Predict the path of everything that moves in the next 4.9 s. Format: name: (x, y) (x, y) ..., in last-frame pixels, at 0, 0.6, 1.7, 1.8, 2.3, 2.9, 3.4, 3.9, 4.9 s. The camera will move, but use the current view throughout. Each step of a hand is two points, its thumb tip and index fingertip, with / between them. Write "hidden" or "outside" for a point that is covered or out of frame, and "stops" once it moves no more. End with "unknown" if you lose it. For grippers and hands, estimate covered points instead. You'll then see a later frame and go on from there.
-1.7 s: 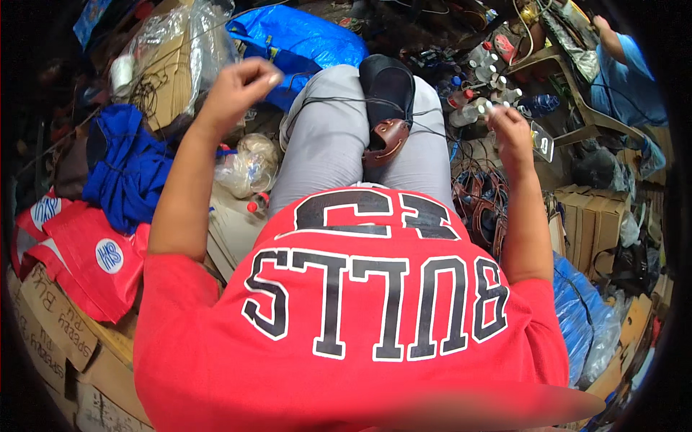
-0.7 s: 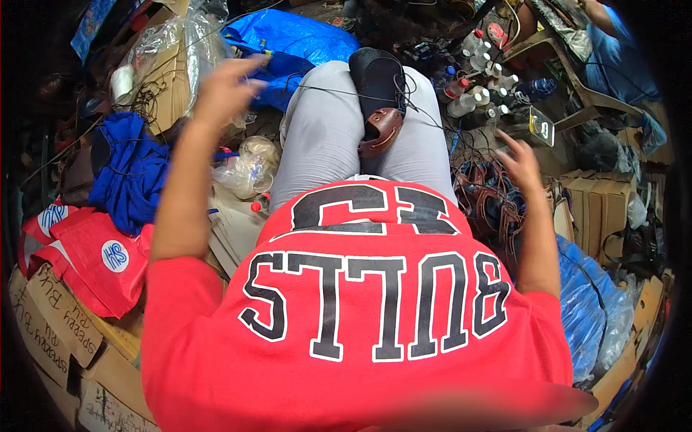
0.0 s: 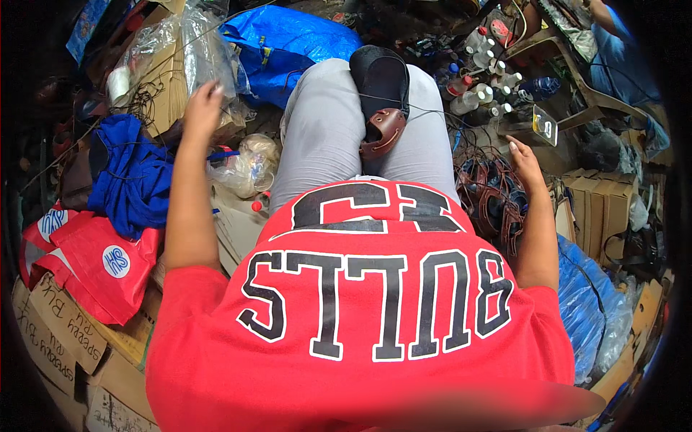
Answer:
black and brown leather shoe: (382, 99) (385, 105) (382, 106) (381, 106) (379, 109) (384, 101) (382, 98) (382, 98) (389, 86)
black stitching thread: (346, 92) (423, 106) (407, 100) (406, 101) (400, 91) (401, 105) (372, 90) (272, 119) (272, 119)
left hand: (230, 89)/(226, 83) (404, 98)/(408, 70) (396, 101)/(403, 96) (394, 102)/(403, 98) (392, 97)/(404, 89) (375, 103)/(380, 92) (309, 43)/(312, 64) (257, 82)/(251, 61) (365, 109)/(369, 103)
right hand: (506, 143)/(506, 139) (425, 104)/(422, 96) (419, 114)/(411, 105) (420, 115)/(411, 106) (416, 104)/(410, 104) (424, 119)/(427, 113) (487, 85)/(483, 101) (488, 128)/(490, 101) (425, 83)/(431, 96)

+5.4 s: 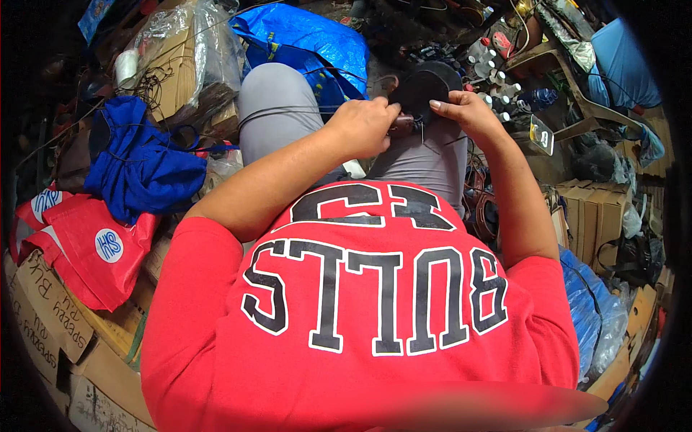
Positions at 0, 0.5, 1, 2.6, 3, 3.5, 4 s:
black and brown leather shoe: (414, 99) (400, 106) (391, 112) (398, 111) (396, 105) stops
black stitching thread: (283, 110) (283, 110) (283, 110) (359, 101) stops
left hand: (383, 139)/(393, 113) (385, 153)/(382, 131) (412, 100)/(415, 80) (412, 106)/(421, 105) (402, 94)/(414, 83) (401, 103)/(415, 94) (401, 106)/(417, 94)
right hand: (430, 105)/(434, 111) (418, 103)/(432, 107) (414, 111)/(426, 115) (433, 123)/(427, 117) (427, 120)/(424, 109) (431, 124)/(429, 111) (433, 118)/(422, 111)

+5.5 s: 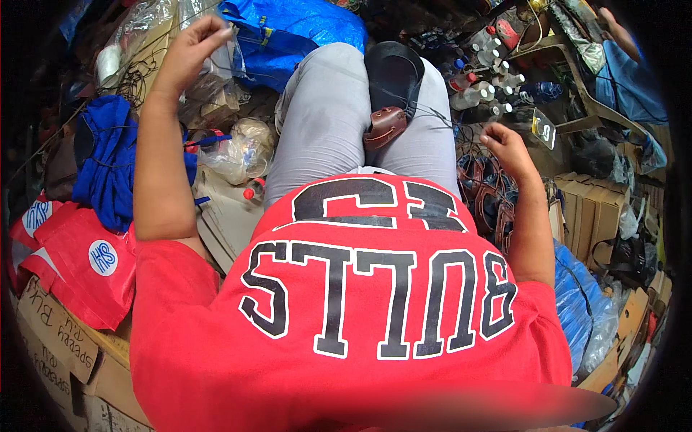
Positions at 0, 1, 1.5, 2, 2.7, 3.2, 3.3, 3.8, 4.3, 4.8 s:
black stitching thread: (428, 111) (355, 92) (354, 90) (402, 96) (405, 100) (413, 101) (407, 101) (407, 101) (417, 106) (422, 98)
left hand: (238, 32)/(234, 39) (247, 50)/(246, 68) (205, 80)/(212, 65) (364, 94)/(378, 89) (378, 94)/(391, 93) (388, 98)/(401, 94) (380, 104)/(394, 94) (399, 102)/(396, 96) (392, 97)/(392, 94) (388, 97)/(388, 95)
right hand: (486, 140)/(486, 138) (476, 82)/(479, 109) (452, 109)/(449, 90) (432, 113)/(418, 101) (435, 108)/(418, 100) (430, 111)/(417, 99) (427, 112)/(419, 97) (415, 103)/(417, 100) (433, 118)/(436, 115) (447, 91)/(450, 85)

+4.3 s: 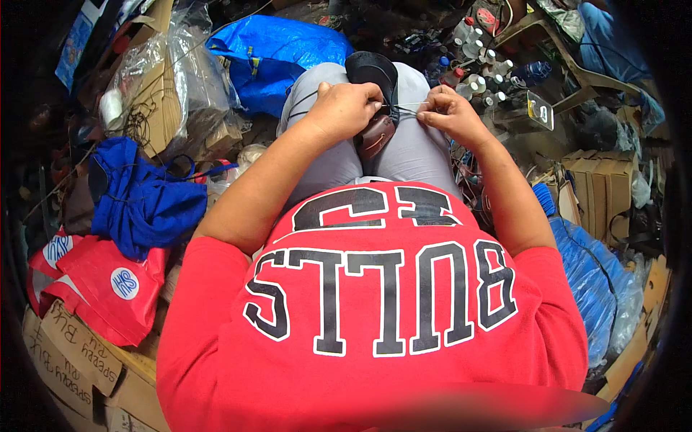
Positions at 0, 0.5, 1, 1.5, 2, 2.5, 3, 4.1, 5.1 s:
black stitching thread: (403, 109) (407, 100) (354, 104) (365, 107) (343, 109) (346, 103) (343, 101) (399, 109) (354, 108)
left hand: (376, 105)/(376, 102) (373, 106)/(372, 103) (277, 110)/(278, 110) (327, 125)/(326, 121) (133, 109)/(132, 99) (290, 104)/(287, 111) (295, 83)/(286, 54) (384, 107)/(394, 101) (315, 124)/(314, 116)
right hand: (420, 118)/(423, 114) (428, 89)/(431, 82) (469, 103)/(467, 99) (438, 123)/(431, 109) (565, 177)/(565, 164) (445, 110)/(452, 106) (482, 113)/(476, 100) (418, 117)/(405, 108) (429, 99)/(433, 102)

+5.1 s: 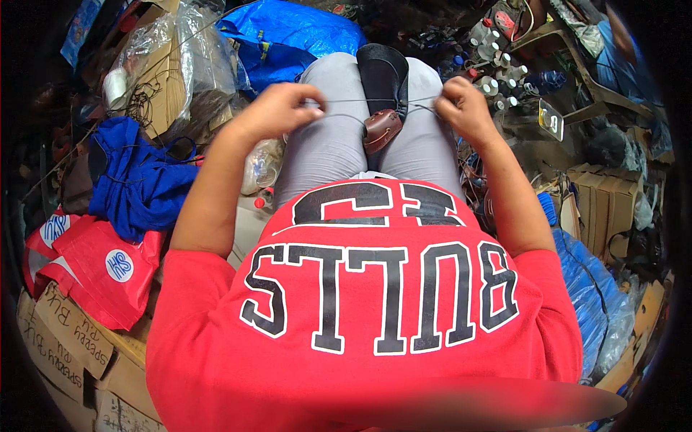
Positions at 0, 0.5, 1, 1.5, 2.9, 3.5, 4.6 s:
black and brown leather shoe: (383, 97) (383, 97) (386, 90) (393, 96) (398, 103) (401, 103) (393, 100)
black stitching thread: (362, 102) (334, 88) (301, 106) (301, 106) (345, 91) (348, 95) (298, 94)
left hand: (321, 114)/(320, 106) (285, 46)/(279, 75) (394, 143)/(383, 104) (384, 139)/(384, 120) (407, 95)/(418, 91) (411, 102)/(427, 95) (369, 96)/(381, 93)
right hand: (439, 98)/(443, 101) (486, 84)/(485, 106) (415, 84)/(406, 49) (413, 84)/(420, 89) (436, 118)/(430, 110) (439, 116)/(432, 108) (437, 126)/(420, 108)

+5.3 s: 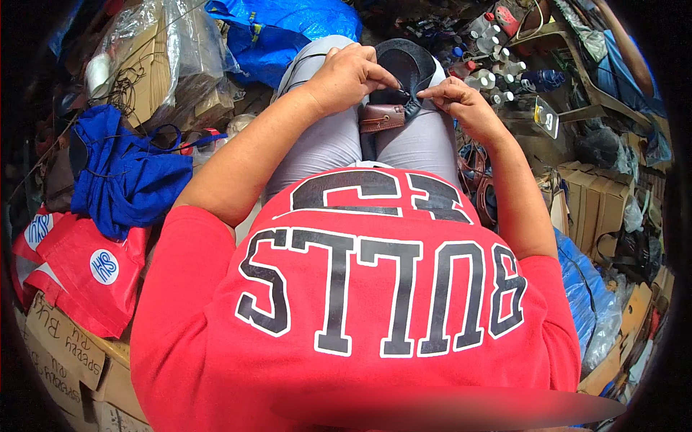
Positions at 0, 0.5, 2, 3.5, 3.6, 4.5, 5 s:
black stitching thread: (297, 73) (310, 58) (434, 109) (361, 75) (352, 66) (345, 79) (438, 106)
left hand: (381, 87)/(395, 85) (391, 86)/(400, 88) (392, 98)/(393, 87) unknown
right hand: (437, 104)/(420, 95) (435, 107)/(417, 93) (467, 83)/(470, 80) (595, 186)/(595, 177) (602, 201)/(605, 194) (518, 132)/(512, 127) (439, 94)/(434, 87)

